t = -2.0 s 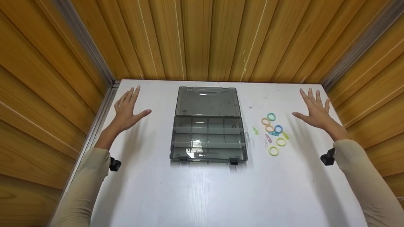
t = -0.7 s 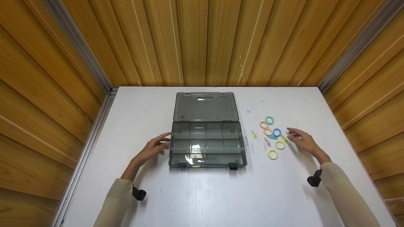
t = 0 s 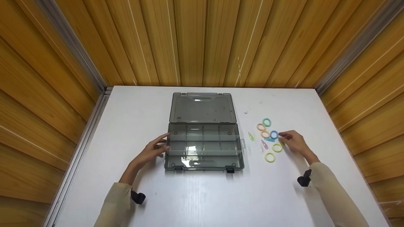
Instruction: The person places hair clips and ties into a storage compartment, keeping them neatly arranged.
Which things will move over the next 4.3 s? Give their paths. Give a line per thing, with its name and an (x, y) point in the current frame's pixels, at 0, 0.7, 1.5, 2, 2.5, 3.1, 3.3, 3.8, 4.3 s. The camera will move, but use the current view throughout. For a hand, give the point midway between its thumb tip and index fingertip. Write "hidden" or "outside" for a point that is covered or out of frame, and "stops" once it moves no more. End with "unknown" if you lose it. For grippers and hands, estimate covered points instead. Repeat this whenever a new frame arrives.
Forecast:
yellow hair clip: (281, 141) (281, 140) (279, 136) (276, 131) (264, 128) (243, 131) (235, 130) (218, 131) (206, 133)
right hand: (283, 138) (284, 142) (285, 139) (280, 135) (269, 131) (247, 133) (240, 134) (222, 134) (211, 138)

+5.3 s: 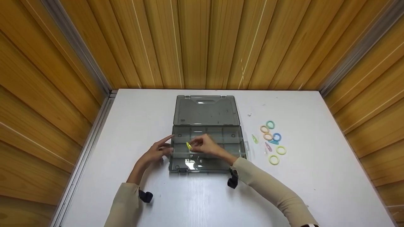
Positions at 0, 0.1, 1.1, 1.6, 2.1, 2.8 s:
yellow hair clip: (189, 146) (187, 146) (178, 148) (178, 150) stops
right hand: (194, 149) (191, 150) (184, 152) (183, 152) (190, 148) (230, 132)

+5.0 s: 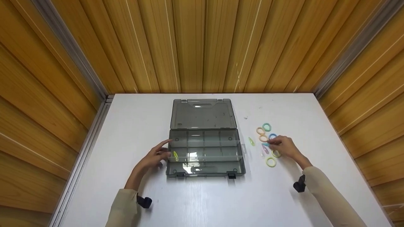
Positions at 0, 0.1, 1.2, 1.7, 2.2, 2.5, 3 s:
blue hair clip: (266, 144) (266, 144) (267, 143) (264, 137) (248, 136) (236, 135) (218, 138)
right hand: (273, 146) (272, 146) (273, 145) (268, 140) (252, 139) (240, 139) (223, 142)

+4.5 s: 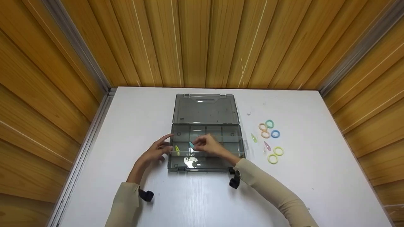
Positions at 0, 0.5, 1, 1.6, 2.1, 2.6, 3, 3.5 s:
right hand: (197, 150) (193, 151) (192, 151) (193, 151) (194, 151) (195, 148) (213, 138) (251, 132)

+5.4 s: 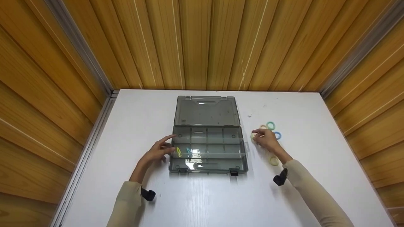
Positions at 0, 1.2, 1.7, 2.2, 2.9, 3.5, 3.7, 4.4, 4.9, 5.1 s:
light green hair clip: (253, 137) (223, 138) (213, 144) (207, 148) (200, 149) stops
right hand: (257, 138) (226, 139) (215, 145) (210, 150) (203, 151) (202, 152) (203, 152) (217, 141) (246, 129) (257, 131)

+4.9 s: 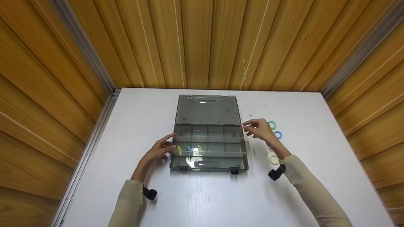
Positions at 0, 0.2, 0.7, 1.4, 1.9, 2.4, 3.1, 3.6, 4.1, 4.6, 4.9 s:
pink hair clip: (269, 147) (269, 147) (269, 147) (268, 145) (267, 143) (260, 137) (235, 134) (221, 136) (215, 140) (212, 146) (212, 148)
right hand: (247, 128) (258, 130) (271, 142) (272, 147) (271, 146) (263, 137) (238, 135) (225, 137) (218, 141) (216, 147) (217, 150)

